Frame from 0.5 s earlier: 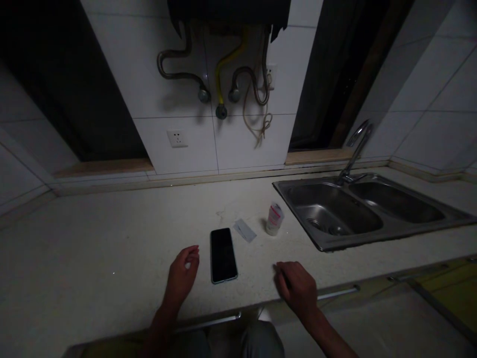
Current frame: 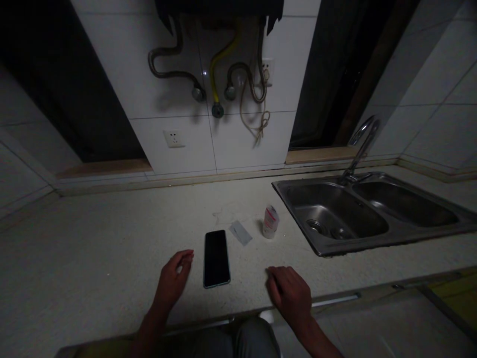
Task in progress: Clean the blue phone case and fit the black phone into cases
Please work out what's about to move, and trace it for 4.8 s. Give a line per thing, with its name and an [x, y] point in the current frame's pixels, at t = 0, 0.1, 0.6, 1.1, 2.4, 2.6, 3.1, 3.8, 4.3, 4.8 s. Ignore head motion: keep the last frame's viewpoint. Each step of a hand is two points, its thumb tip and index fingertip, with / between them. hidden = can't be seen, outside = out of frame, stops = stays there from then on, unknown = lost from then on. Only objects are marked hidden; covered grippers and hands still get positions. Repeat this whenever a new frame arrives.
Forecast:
black smartphone: [216, 258] [216, 258] [216, 258] [219, 257] [204, 232] [206, 234] [209, 234] [207, 234] stops
blue phone case: [217, 260] [217, 260] [217, 260] [220, 260] [205, 234] stops
left hand: [192, 257]/[193, 253] [190, 260]/[192, 256] [190, 266]/[190, 257] [195, 270]/[197, 262] [197, 214]/[209, 217] [198, 214]/[211, 216] [197, 214]/[214, 218] [194, 214]/[213, 217] [189, 212]/[211, 216] [189, 214]/[210, 218]
right hand: [273, 275]/[269, 273] [273, 274]/[268, 272] [274, 275]/[268, 273] [227, 268]/[235, 252] [230, 219]/[230, 213] [233, 220]/[234, 212] [235, 225]/[239, 216] [234, 227]/[237, 220] [235, 231]/[237, 229] [212, 233]/[213, 237]

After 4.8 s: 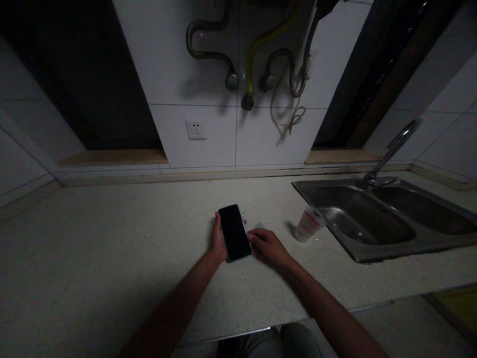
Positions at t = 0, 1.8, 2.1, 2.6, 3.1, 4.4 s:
black smartphone: [235, 232] [234, 225] [236, 219] [232, 221] [227, 222] [228, 231]
blue phone case: [236, 234] [241, 221] [244, 216] [237, 216] [227, 216] [238, 216]
right hand: [247, 235]/[245, 239] [246, 240]/[242, 231] [246, 236]/[242, 227] [241, 239]/[232, 222] [241, 242]/[234, 221] [253, 233]/[249, 224]

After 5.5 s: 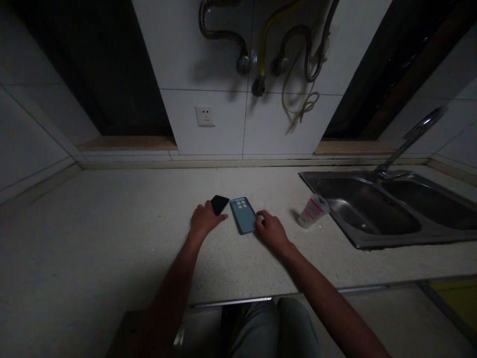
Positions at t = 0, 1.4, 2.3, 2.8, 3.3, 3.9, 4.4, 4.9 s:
white paper wipe: [267, 215] [267, 215] [264, 216] [266, 216] [276, 217] [282, 213] [279, 218] [287, 242]
left hand: [226, 215]/[210, 206] [226, 218]/[210, 202] [222, 213]/[209, 203] [236, 208]/[231, 199] [265, 208]/[265, 211] [261, 202]/[263, 205] [264, 211]/[268, 210] [262, 216]/[271, 215]
right hand: [257, 220]/[256, 216] [255, 226]/[255, 219] [263, 218]/[264, 209] [270, 217]/[268, 216] [268, 216]/[266, 217] [275, 214]/[272, 210] [278, 212]/[274, 217] [287, 216]/[280, 215]

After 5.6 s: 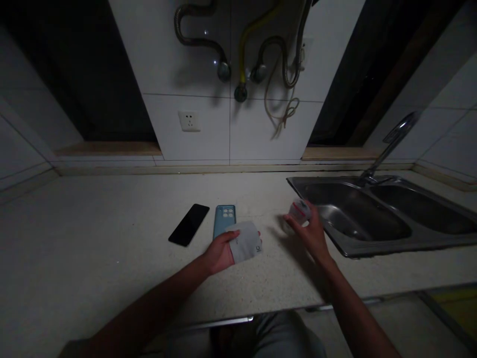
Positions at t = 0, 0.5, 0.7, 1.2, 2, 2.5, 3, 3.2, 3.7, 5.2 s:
white paper wipe: [245, 242] [239, 229] [241, 234] [239, 232] [238, 236] [235, 223] [236, 224] [238, 223] [237, 233] [243, 233]
clear plastic container with pink label: [297, 215] [287, 196] [270, 198] [266, 206] [263, 212] [260, 219] [262, 219] [261, 219] [268, 216] [282, 201]
left hand: [239, 232]/[251, 229] [240, 225]/[242, 217] [243, 220]/[244, 217] [244, 213]/[239, 215] [247, 219]/[240, 219] [248, 224]/[244, 221] [253, 223]/[248, 222] [252, 223]/[248, 224] [253, 231]/[250, 224] [244, 216]/[245, 220]
right hand: [288, 215]/[301, 201] [294, 189]/[291, 187] [277, 191]/[275, 189] [272, 200]/[273, 194] [264, 207]/[260, 201] [250, 218]/[250, 215] [252, 217]/[252, 215] [252, 217]/[252, 216] [265, 212]/[265, 211] [272, 205]/[281, 196]

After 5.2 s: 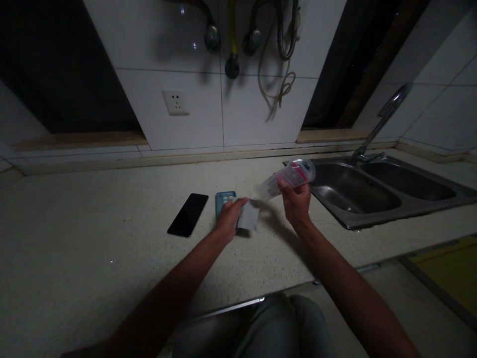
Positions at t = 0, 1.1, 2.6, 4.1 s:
clear plastic container with pink label: [288, 178] [273, 194] [263, 196] hidden
left hand: [248, 199]/[249, 202] [247, 200]/[263, 200] [246, 199]/[248, 204] [239, 197]/[248, 194]
right hand: [278, 182]/[286, 173] [262, 195]/[268, 189] [256, 200]/[260, 186] unknown

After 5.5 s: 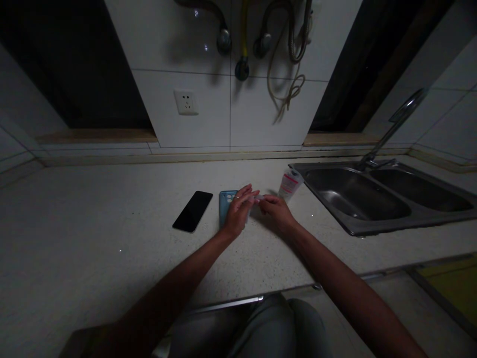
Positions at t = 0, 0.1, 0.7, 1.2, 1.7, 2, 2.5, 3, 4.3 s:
blue phone case: [226, 206] [226, 206] [236, 212] [236, 211] [251, 217] [242, 217] [245, 220] [235, 207] [246, 218]
white paper wipe: [254, 203] [255, 206] [265, 202] [259, 205] [260, 200] [256, 203] [247, 196] [238, 212] [249, 196]
left hand: [255, 198]/[256, 194] [254, 197]/[257, 194] [234, 203]/[228, 197] [225, 208]/[223, 191] [243, 208]/[248, 204] [239, 196]/[252, 199] [236, 194]/[256, 197] [224, 192]/[246, 193] [241, 193]/[257, 197]
right hand: [255, 200]/[261, 209] [258, 199]/[261, 204] [266, 190]/[265, 193] [258, 199]/[260, 198] [258, 200]/[259, 197] [259, 197]/[259, 195] [243, 221]/[235, 203] [236, 244]/[227, 232] [247, 212]/[237, 199]

